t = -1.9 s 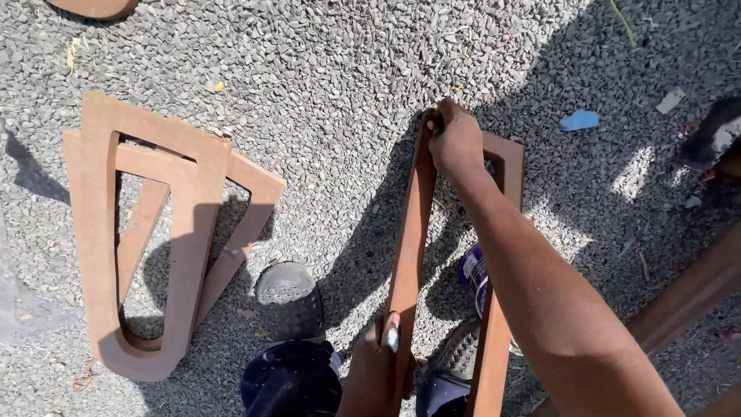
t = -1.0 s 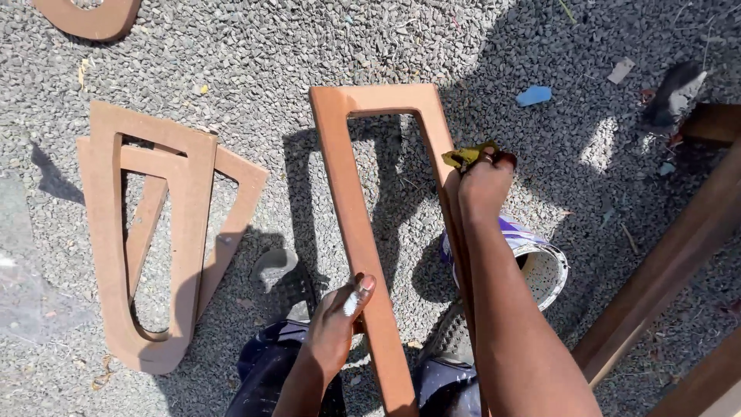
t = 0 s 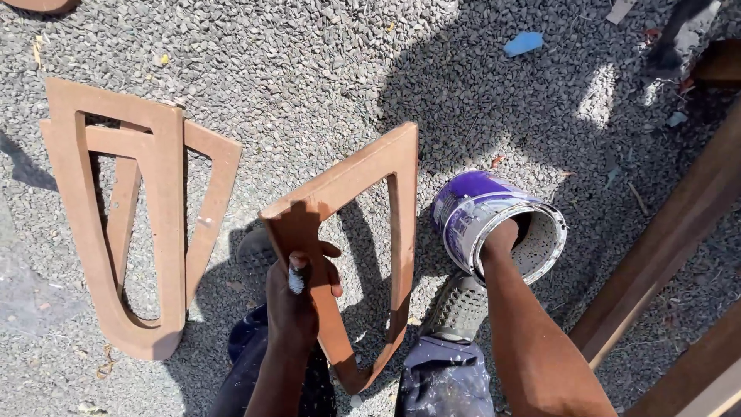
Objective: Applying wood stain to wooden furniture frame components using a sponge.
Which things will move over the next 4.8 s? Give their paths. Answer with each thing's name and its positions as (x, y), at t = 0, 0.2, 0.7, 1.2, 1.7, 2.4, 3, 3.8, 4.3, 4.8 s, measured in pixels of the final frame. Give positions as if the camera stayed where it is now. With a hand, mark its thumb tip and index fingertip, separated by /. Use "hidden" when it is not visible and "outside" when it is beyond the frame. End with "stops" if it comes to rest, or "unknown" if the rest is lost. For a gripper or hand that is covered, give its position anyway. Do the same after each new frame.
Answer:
stained wooden arch frame: (324, 295) (325, 301) (338, 304) (348, 307) (340, 315) (332, 301) (313, 304) (300, 299) (302, 311) (282, 311)
yellow sponge: hidden hidden (498, 238) (497, 237) (496, 237) (475, 210) (300, 203) (409, 226) (382, 155) (353, 107)
left hand: (298, 252)/(341, 265) (287, 258)/(341, 260) (330, 254)/(355, 284) (343, 254)/(363, 307) (312, 254)/(352, 307) (317, 265)/(346, 288) (270, 242)/(325, 258) (277, 246)/(306, 266) (275, 247)/(312, 276) (257, 251)/(297, 282)
right hand: (492, 212)/(496, 216) (493, 212)/(494, 217) (497, 224)/(507, 227) (490, 221)/(481, 212) (499, 235)/(499, 229) (479, 221)/(493, 204) (325, 231)/(317, 212) (409, 228)/(412, 226) (378, 180)/(380, 184) (362, 130)/(367, 133)

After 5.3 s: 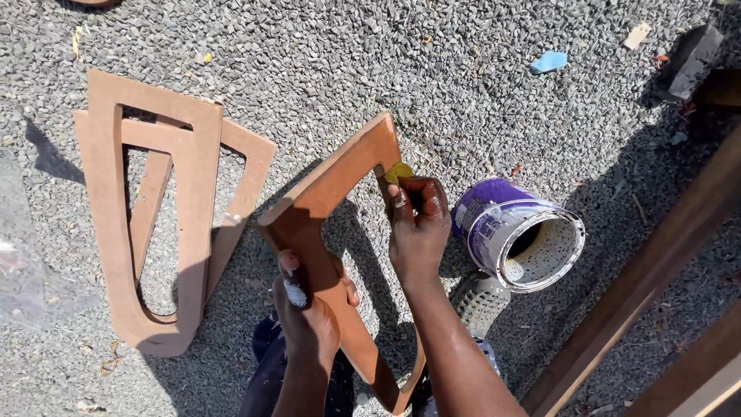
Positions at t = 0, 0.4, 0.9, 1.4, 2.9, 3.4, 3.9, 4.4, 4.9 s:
stained wooden arch frame: (339, 307) (326, 305) (339, 313) (355, 331) outside outside outside stops
yellow sponge: (398, 175) (387, 188) (414, 253) (357, 125) outside outside outside outside outside
unstained wooden arch frame: (197, 226) (197, 226) (197, 226) (197, 226) (197, 226) (197, 226) (197, 226) (197, 226) (181, 280)
left hand: (289, 260)/(327, 272) (262, 270)/(303, 264) (285, 266)/(326, 274) (278, 274)/(348, 305) outside outside outside (0, 196)/(48, 178) (108, 257)/(131, 246)
right hand: (396, 204)/(399, 207) (389, 215)/(390, 222) (411, 251)/(411, 255) (368, 156)/(370, 144) outside outside outside outside outside

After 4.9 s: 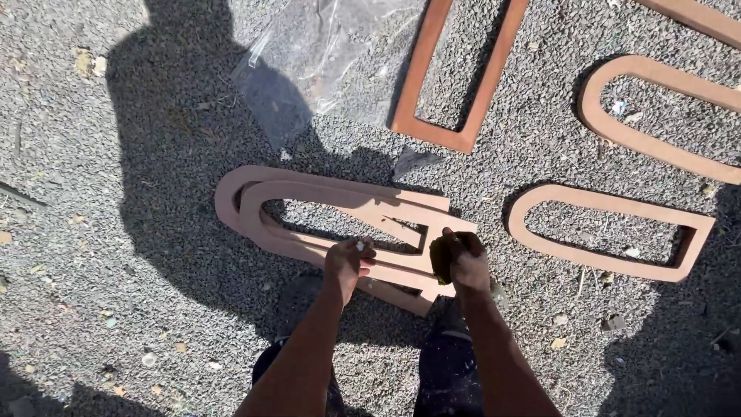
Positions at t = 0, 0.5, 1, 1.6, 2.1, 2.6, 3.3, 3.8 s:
yellow sponge: (442, 258) (407, 296) (431, 354) (416, 393) outside outside (545, 367) (578, 394)
unstained wooden arch frame: (330, 256) (335, 254) (334, 245) (374, 288) (478, 371) (520, 408) (536, 317) (560, 353)
unstained wooden arch frame: (602, 262) (602, 262) (602, 262) (602, 262) (602, 262) (602, 262) (604, 265) (647, 274)
left hand: (371, 244)/(372, 248) (359, 279)/(357, 261) (354, 271)/(359, 254) (378, 316)/(390, 303) outside outside (543, 259)/(547, 245) (583, 284)/(582, 261)
right hand: (436, 229)/(441, 238) (422, 270)/(422, 273) (447, 335)/(439, 330) (436, 387)/(434, 372) outside outside (568, 353)/(556, 346) (611, 383)/(590, 376)

